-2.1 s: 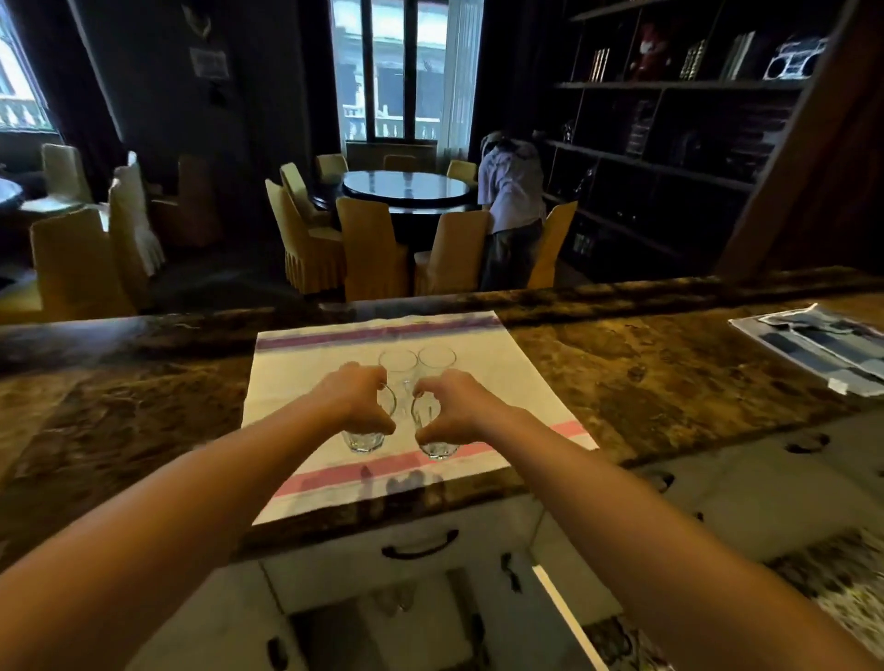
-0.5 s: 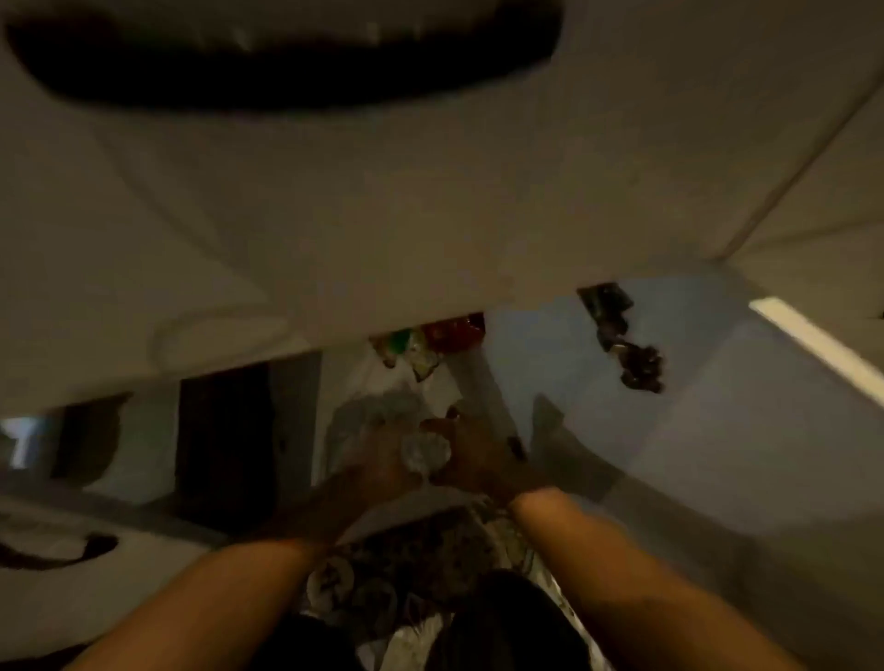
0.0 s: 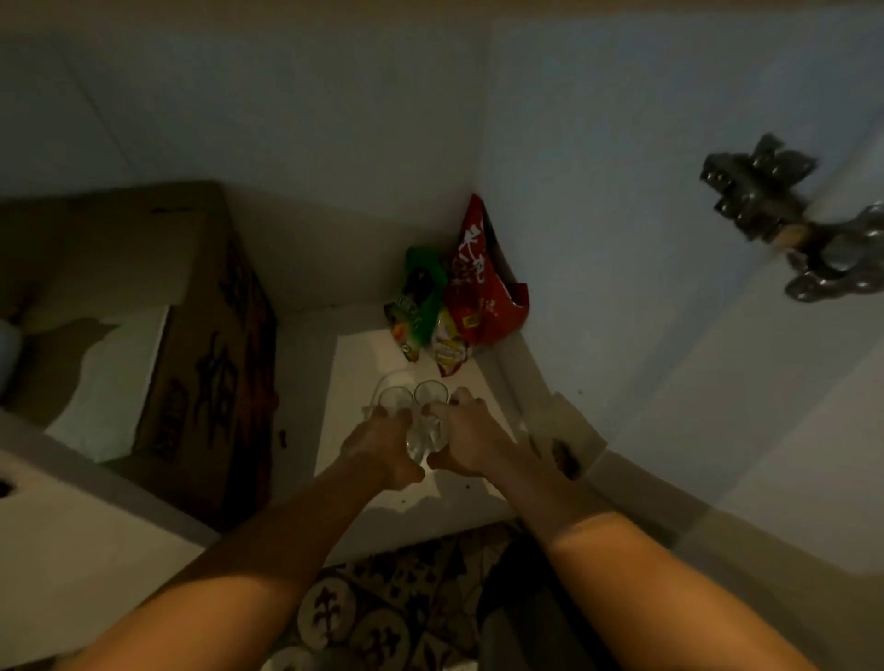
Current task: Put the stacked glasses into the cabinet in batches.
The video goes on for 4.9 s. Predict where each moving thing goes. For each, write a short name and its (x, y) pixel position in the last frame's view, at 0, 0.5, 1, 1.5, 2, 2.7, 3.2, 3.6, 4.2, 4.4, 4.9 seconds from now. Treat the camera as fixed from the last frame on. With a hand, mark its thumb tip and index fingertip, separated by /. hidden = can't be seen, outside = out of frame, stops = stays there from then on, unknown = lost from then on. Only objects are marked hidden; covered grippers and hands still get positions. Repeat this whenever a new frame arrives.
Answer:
clear drinking glass: (406, 440) (403, 450) (405, 464) (404, 464) (402, 453) (402, 442) (402, 415) stops
clear drinking glass: (432, 433) (428, 443) (438, 462) (439, 456) (441, 448) (440, 438) (452, 419) stops
left hand: (423, 472)/(412, 421) (418, 477)/(405, 433) (423, 485)/(408, 443) (420, 498)/(408, 446) (401, 481)/(395, 431) (413, 464)/(394, 424) (454, 481)/(415, 444) unknown
right hand: (426, 464)/(425, 412) (412, 472)/(427, 431) (429, 487)/(436, 447) (429, 480)/(438, 436) (447, 467)/(448, 430) (448, 463)/(456, 414) (525, 444)/(516, 410) unknown

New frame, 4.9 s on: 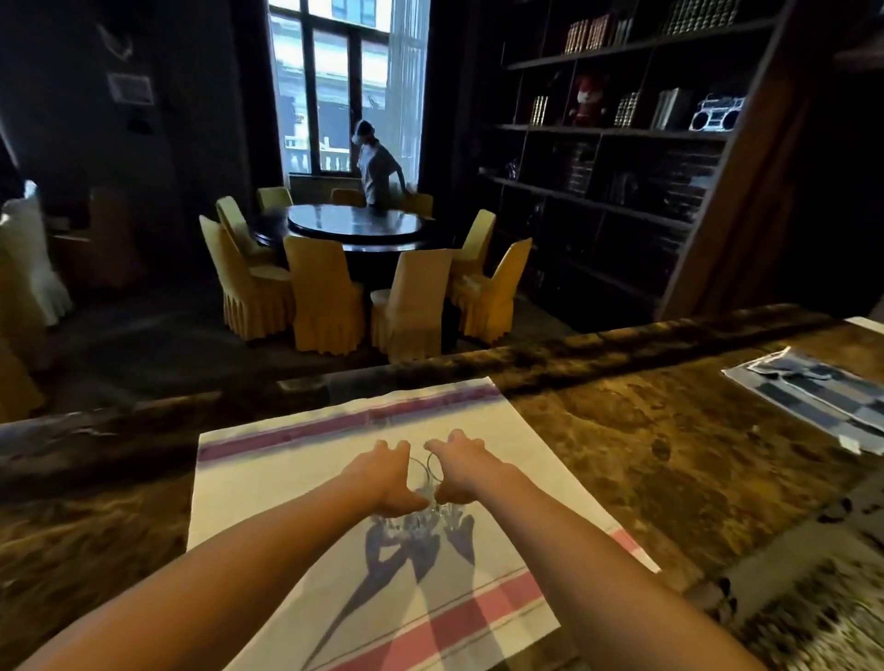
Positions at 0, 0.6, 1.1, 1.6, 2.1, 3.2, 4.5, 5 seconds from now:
clear drinking glass: (405, 495) (409, 512) (475, 610) outside outside outside outside outside
clear drinking glass: (446, 488) (456, 503) (529, 587) outside outside outside outside outside
left hand: (434, 497)/(411, 441) (441, 513)/(423, 458) (505, 629)/(482, 541) outside outside outside outside outside
right hand: (435, 493)/(427, 440) (451, 507)/(435, 463) (533, 610)/(493, 539) outside outside outside outside outside

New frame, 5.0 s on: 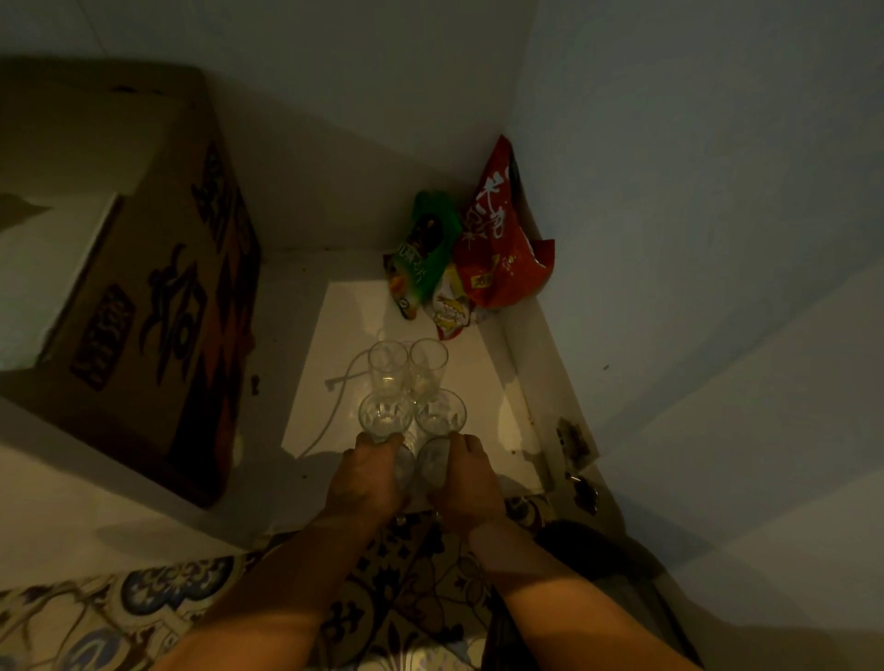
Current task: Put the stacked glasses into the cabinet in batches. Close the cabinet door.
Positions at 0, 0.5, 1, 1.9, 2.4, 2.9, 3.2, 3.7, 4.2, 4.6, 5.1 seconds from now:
clear drinking glass: (395, 463) (397, 455) (397, 444) (395, 434) (404, 422) stops
clear drinking glass: (437, 462) (436, 452) (436, 443) (434, 434) (450, 432) stops
left hand: (410, 498)/(402, 442) (408, 479)/(404, 427) (409, 470)/(403, 416) (423, 458)/(403, 399) (424, 409)/(394, 377) (689, 320)/(567, 250) unknown
right hand: (432, 491)/(443, 442) (437, 480)/(439, 434) (435, 477)/(439, 430) (421, 455)/(449, 401) (459, 424)/(474, 404) (684, 413)/(674, 403) unknown

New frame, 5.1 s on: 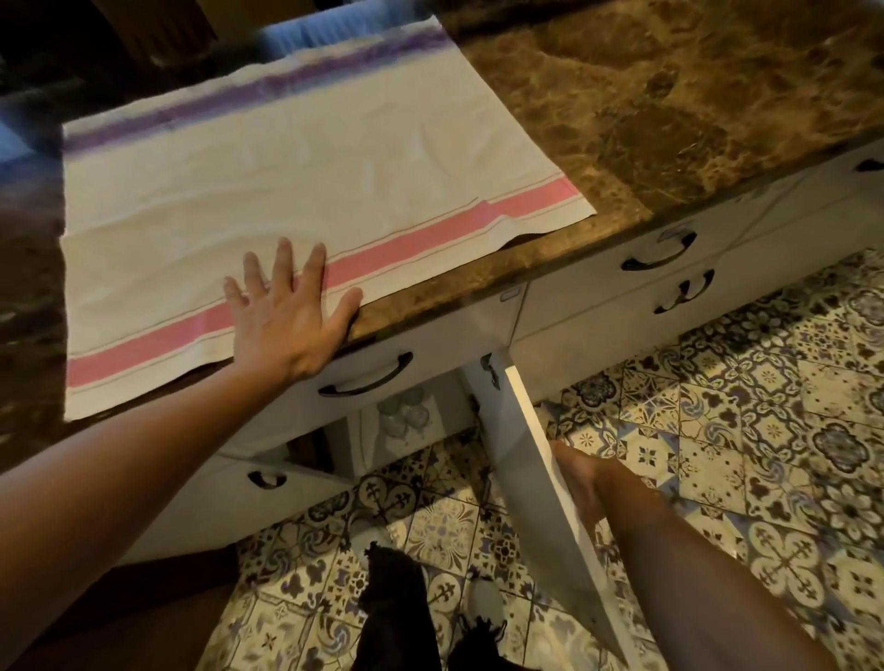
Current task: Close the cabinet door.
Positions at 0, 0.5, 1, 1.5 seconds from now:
white cabinet door: (548, 505) (491, 504) (404, 478) (415, 436)
right hand: (516, 448)/(530, 489) (471, 436)/(455, 485) (428, 403)/(393, 426) (410, 374)/(371, 373)

